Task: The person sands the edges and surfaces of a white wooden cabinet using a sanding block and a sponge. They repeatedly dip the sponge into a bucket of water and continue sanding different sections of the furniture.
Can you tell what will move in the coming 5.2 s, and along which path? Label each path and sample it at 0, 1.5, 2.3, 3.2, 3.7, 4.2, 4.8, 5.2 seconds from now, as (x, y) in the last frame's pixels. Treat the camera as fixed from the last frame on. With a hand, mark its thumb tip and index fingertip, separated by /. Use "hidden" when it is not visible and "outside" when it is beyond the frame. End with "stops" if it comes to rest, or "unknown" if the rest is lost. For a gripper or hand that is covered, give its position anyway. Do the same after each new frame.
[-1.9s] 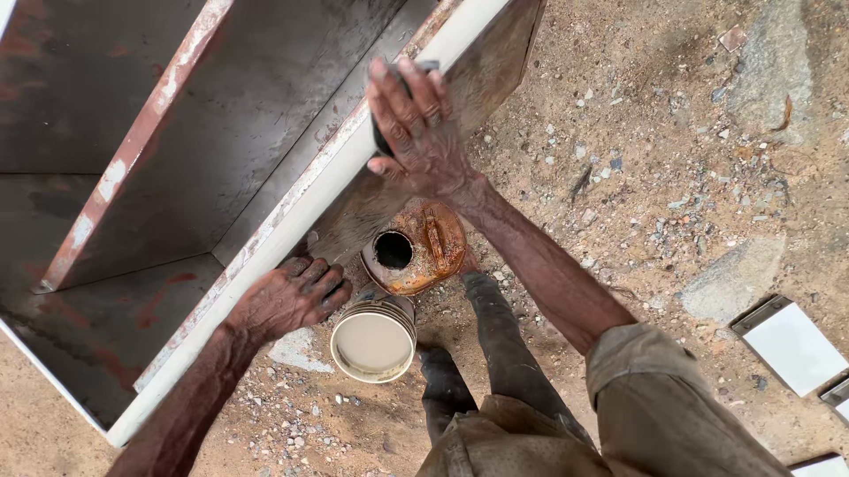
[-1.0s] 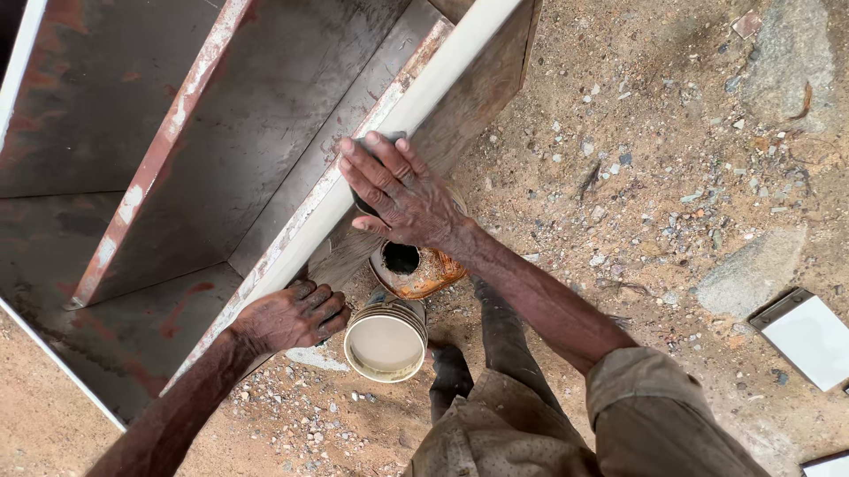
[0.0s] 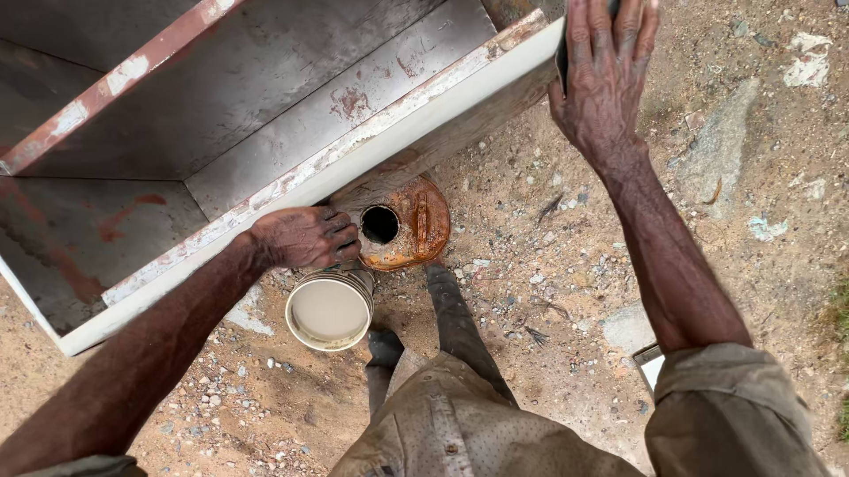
dark gray sanding pad: (570, 46) (245, 237) (264, 198) (198, 258) (199, 225) (313, 163) (471, 77) (372, 149)
teal green sponge: hidden (419, 371) (389, 366) (368, 365) (382, 351) (409, 348) (431, 325) (424, 327)
left hand: (324, 243)/(345, 234) (421, 372)/(411, 352) (398, 372)/(377, 355) (376, 367)/(360, 351) (389, 351)/(377, 337) (418, 347)/(406, 334) (439, 330)/(429, 311) (436, 331)/(422, 314)
right hand: (536, 92)/(546, 23) (274, 235)/(205, 217) (278, 194)/(210, 184) (220, 250)/(185, 239) (221, 266)/(204, 218) (568, 34)/outside (508, 118)/(498, 45) (410, 153)/(384, 114)

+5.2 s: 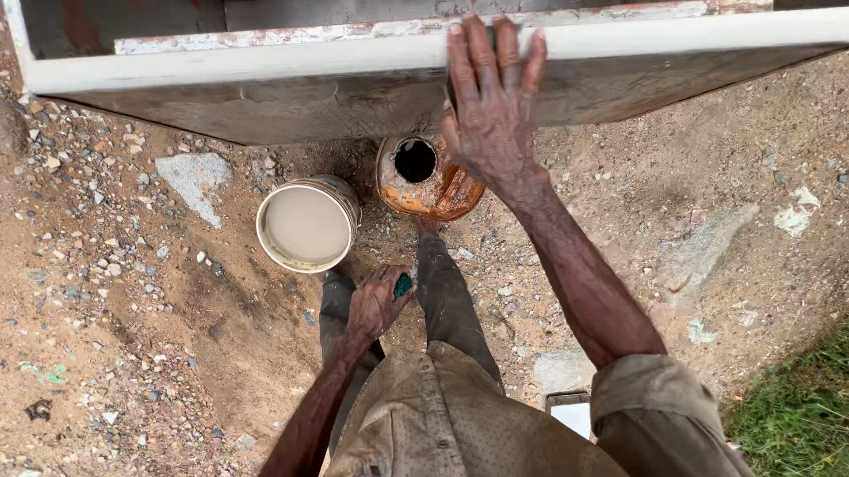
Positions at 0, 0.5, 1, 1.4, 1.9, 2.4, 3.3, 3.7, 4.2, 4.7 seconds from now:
dark gray sanding pad: (458, 77) (497, 62) (318, 57) (247, 29) (251, 72) (248, 49) (326, 237) (324, 232) (345, 233) (361, 248)
teal green sponge: (402, 284) (370, 292) (325, 303) (328, 303) (333, 296) (332, 289) (299, 246) (320, 235) (188, 188) (231, 55)
left hand: (412, 291)/(405, 270) (380, 298)/(369, 274) (337, 306)/(323, 287) (339, 308)/(325, 288) (340, 302)/(325, 282) (340, 297)/(326, 282) (308, 232)/(296, 227) (326, 220)/(323, 223) (225, 186)/(169, 169) (260, 39)/(218, 6)
right hand: (486, 104)/(498, 45) (501, 78)/(501, 13) (331, 72)/(259, 9) (278, 56)/(207, 15) (248, 60)/(191, 26) (269, 45)/(228, 9) (315, 231)/(318, 217) (309, 225)/(315, 220) (337, 233)/(335, 218) (355, 248)/(353, 233)

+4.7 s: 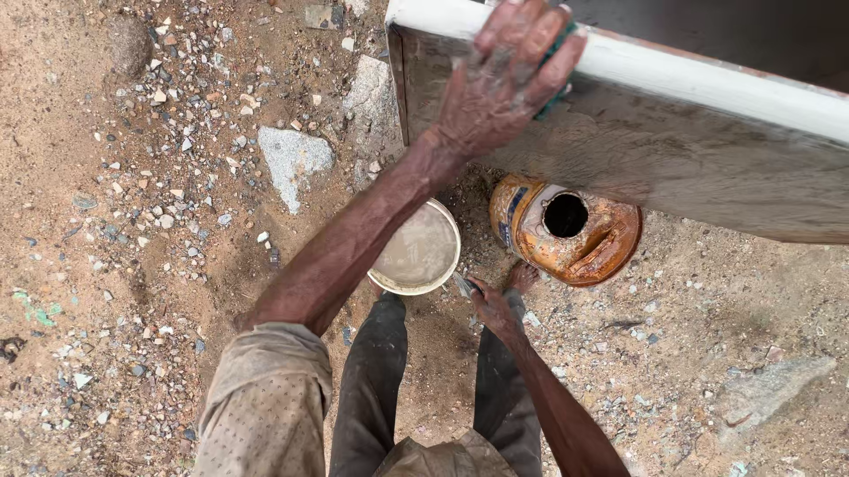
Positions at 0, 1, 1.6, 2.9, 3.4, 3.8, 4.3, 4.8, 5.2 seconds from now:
dark gray sanding pad: (466, 284) (511, 293) (590, 317) (680, 336) outside outside outside outside outside
teal green sponge: (557, 60) hidden hidden (605, 313) (664, 270) hidden hidden hidden hidden
left hand: (579, 55)/(622, 10) (842, 180)/outside outside (630, 330)/(608, 315) (655, 272)/(688, 260) (683, 206)/(698, 221) (665, 209)/(688, 225) (669, 212)/(688, 226) (661, 207)/(679, 222)
right hand: (463, 282)/(459, 265) (511, 292)/(507, 274) (594, 315)/(587, 299) (695, 333)/(681, 321) outside outside outside outside outside

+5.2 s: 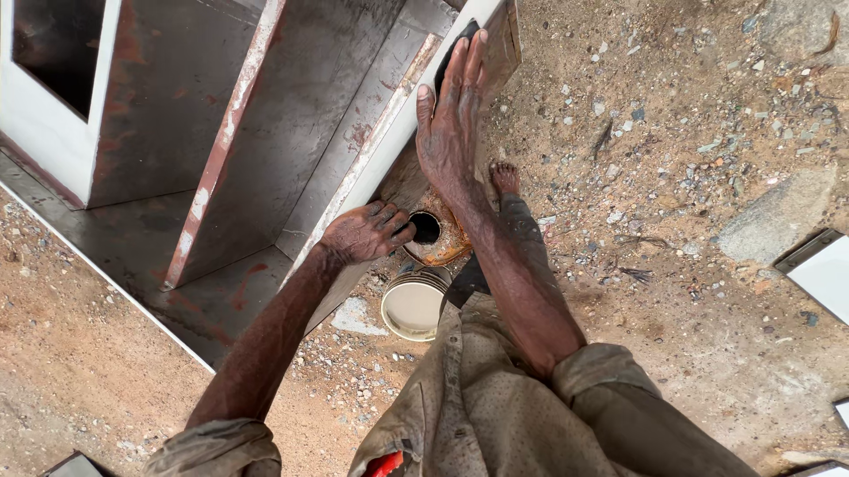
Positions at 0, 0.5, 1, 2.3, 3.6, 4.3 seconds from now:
dark gray sanding pad: (456, 53) (510, 145) (543, 192) (489, 27) (505, 55) (479, 100)
teal green sponge: hidden (426, 173) hidden (487, 385) (563, 388) hidden
left hand: (391, 235)/(408, 224) (416, 181)/(441, 161) outside (481, 368)/(481, 367) (550, 363)/(552, 363) (555, 363)/(555, 363)
right hand: (431, 60)/(473, 15) (512, 169)/(515, 139) (546, 196)/(547, 177) (496, 70)/(442, 8) (517, 85)/(475, 41) (513, 81)/(472, 40)

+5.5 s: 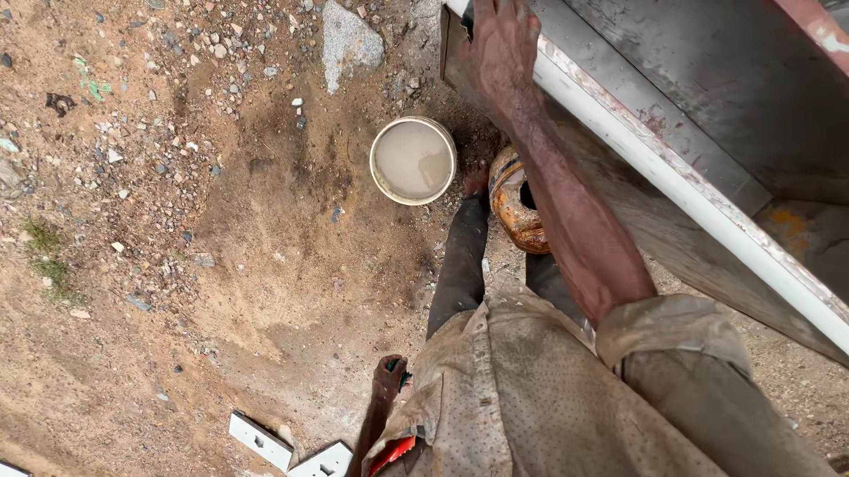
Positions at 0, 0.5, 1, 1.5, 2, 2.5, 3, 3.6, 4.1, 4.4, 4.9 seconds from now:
dark gray sanding pad: (470, 19) (498, 37) (540, 57) (505, 11) (507, 9) (485, 61) (487, 37) (570, 105) (553, 109) (571, 147) (723, 303)
teal green sponge: (402, 376) (404, 367) (403, 359) (407, 356) (416, 342) (414, 336) (412, 334) (401, 324) (392, 326) (378, 313) (373, 308)
left hand: (409, 349)/(404, 349) (413, 347)/(410, 347) (412, 339)/(408, 337) (413, 335)/(410, 336) (423, 325)/(421, 325) (420, 320)/(418, 320) (417, 316)/(415, 315) (408, 307)/(404, 304) (399, 305)/(395, 302) (388, 293)/(382, 290) (387, 293)/(381, 288)
right hand: (489, 56)/(504, 2) (501, 61)/(509, 4) (542, 68)/(541, 23) (504, 10)/outside (480, 16)/outside (496, 56)/(495, 21) (495, 63)/(522, 10) (544, 107)/(571, 53) (545, 121)/(583, 59) (576, 172)/(600, 118) (721, 324)/(772, 302)

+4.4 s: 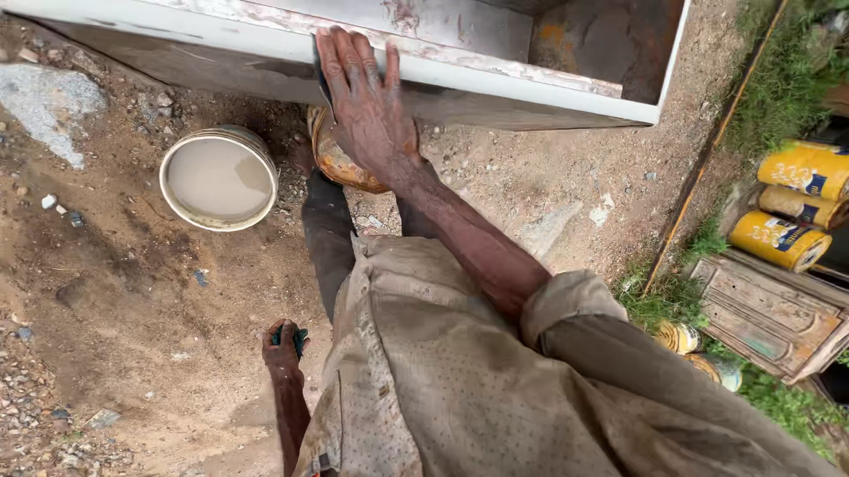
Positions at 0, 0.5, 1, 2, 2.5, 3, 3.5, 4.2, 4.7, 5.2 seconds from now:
dark gray sanding pad: (322, 73) (546, 125) (580, 132) (687, 111) (660, 92) (660, 99) (640, 131) (623, 176) (600, 110) (537, 105)
teal green sponge: (295, 339) (286, 339) (310, 319) (316, 296) (332, 316) (329, 318) (308, 316) (307, 318) (261, 326) (251, 316)
left hand: (289, 317)/(283, 317) (288, 317)/(281, 317) (316, 297)/(308, 298) (321, 278)/(310, 278) (332, 297)/(323, 299) (329, 299)/(321, 301) (310, 294)/(300, 296) (308, 297)/(299, 299) (266, 304)/(254, 305) (256, 294)/(242, 295)
right hand: (350, 94)/(322, 28) (555, 143)/(573, 101) (575, 151)/(588, 114) (691, 136)/(688, 98) (684, 116)/(638, 112) (689, 126)/(660, 117) (653, 144)/(661, 109) (627, 181)/(639, 152) (545, 138)/(582, 112) (525, 141)/(557, 114)

